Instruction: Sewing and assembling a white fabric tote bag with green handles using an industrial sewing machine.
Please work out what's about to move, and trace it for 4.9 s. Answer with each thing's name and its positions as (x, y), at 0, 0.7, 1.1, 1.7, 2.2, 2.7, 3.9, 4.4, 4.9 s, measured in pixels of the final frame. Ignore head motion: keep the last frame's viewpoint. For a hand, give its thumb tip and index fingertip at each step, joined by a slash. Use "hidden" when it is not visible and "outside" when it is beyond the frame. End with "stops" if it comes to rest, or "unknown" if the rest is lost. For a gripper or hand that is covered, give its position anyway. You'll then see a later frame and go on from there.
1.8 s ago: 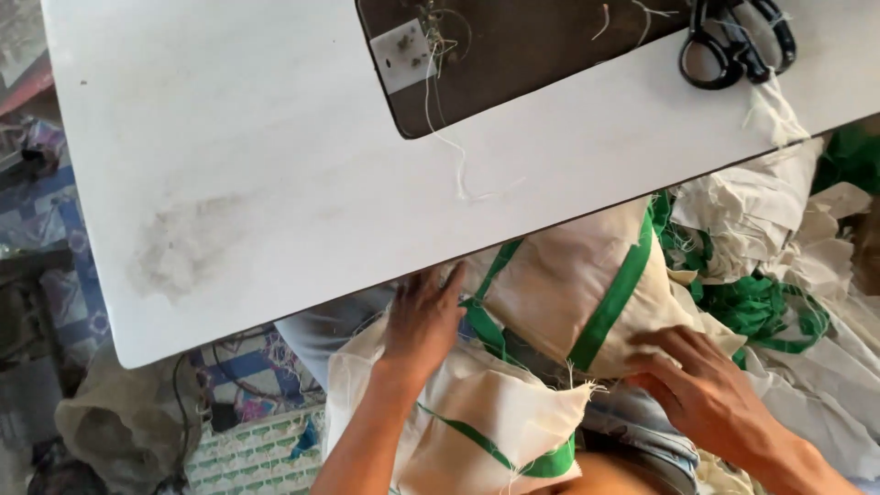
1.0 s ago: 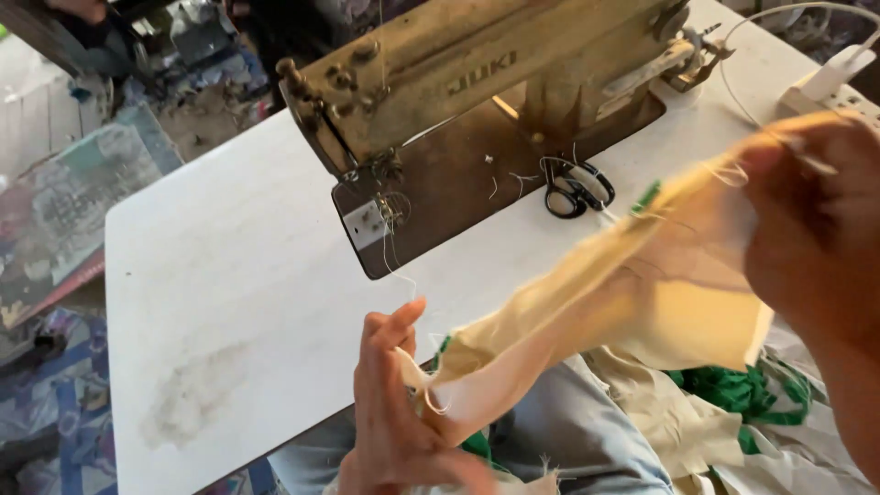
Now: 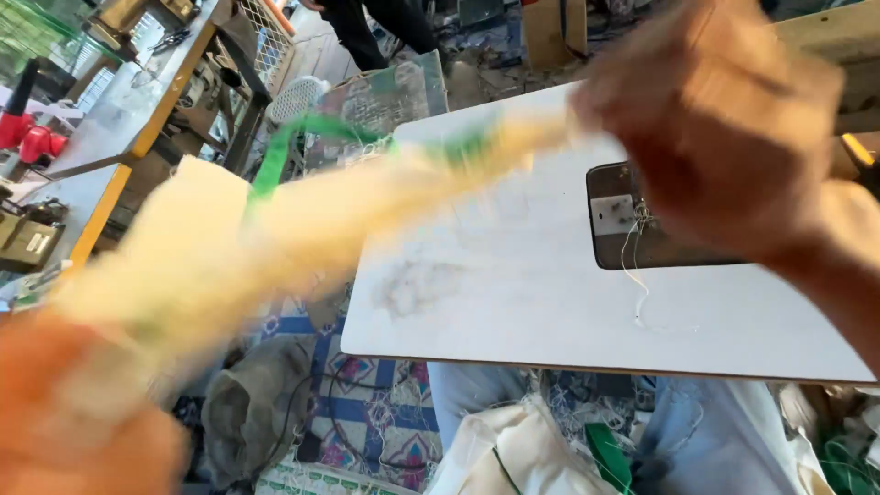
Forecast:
white bag panel with green handle: (282, 234) (445, 236) (487, 252) (494, 265) (497, 271) (493, 269) (505, 283) (507, 279) (502, 274)
left hand: (243, 353)/(231, 308) (535, 239)/(517, 201) (469, 258)/(430, 225) (496, 265)/(482, 224) (474, 169)/(457, 143) (571, 190)/(575, 173) (414, 205)/(395, 210) stops
right hand: (618, 78)/(600, 116) (621, 322)/(645, 295) (558, 366)/(563, 281) (607, 326)/(623, 295) (569, 340)/(552, 284) (566, 339)/(553, 286) (592, 246)/(618, 246) (598, 233)/(615, 242) (587, 230)/(606, 235)

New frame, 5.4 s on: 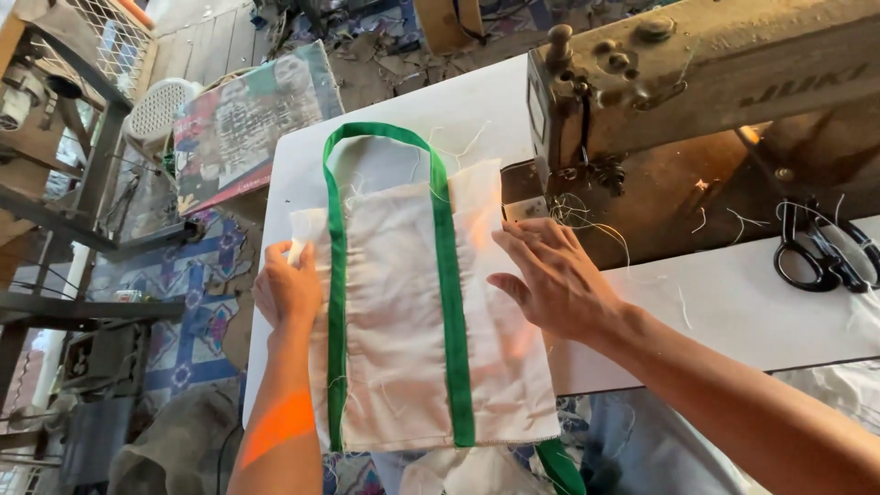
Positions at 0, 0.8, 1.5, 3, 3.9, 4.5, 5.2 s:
white bag panel with green handle: (415, 313) (411, 314) (395, 314) (400, 311) (388, 309) (380, 308) (443, 338)
cream pocketed bag panel with green handle: (467, 473) (467, 473) (467, 473) (467, 473) (467, 473) (467, 473) outside
left hand: (307, 249)/(289, 251) (301, 252)/(282, 249) (293, 253)/(271, 245) (512, 222)/(482, 182) (510, 224)/(482, 183) (505, 234)/(488, 192) outside/(429, 456)
right hand: (493, 277)/(495, 238) (484, 301)/(488, 222) (480, 298)/(486, 233) (541, 401)/(537, 390) (541, 422)/(524, 409) (528, 418)/(504, 398) outside

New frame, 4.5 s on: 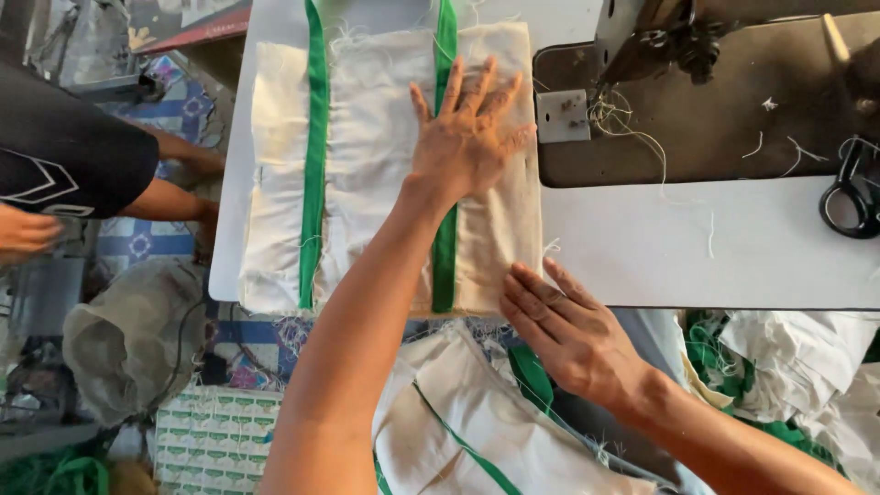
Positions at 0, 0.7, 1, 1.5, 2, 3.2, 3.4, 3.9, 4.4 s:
white bag panel with green handle: (385, 172) (471, 210) stops
cream pocketed bag panel with green handle: (474, 424) (481, 472) (460, 494) outside (361, 188) (99, 286) (226, 304) outside (110, 85)
left hand: (532, 125)/(519, 71) (418, 416)/(404, 351) outside unknown
right hand: (524, 325)/(500, 302) outside outside unknown

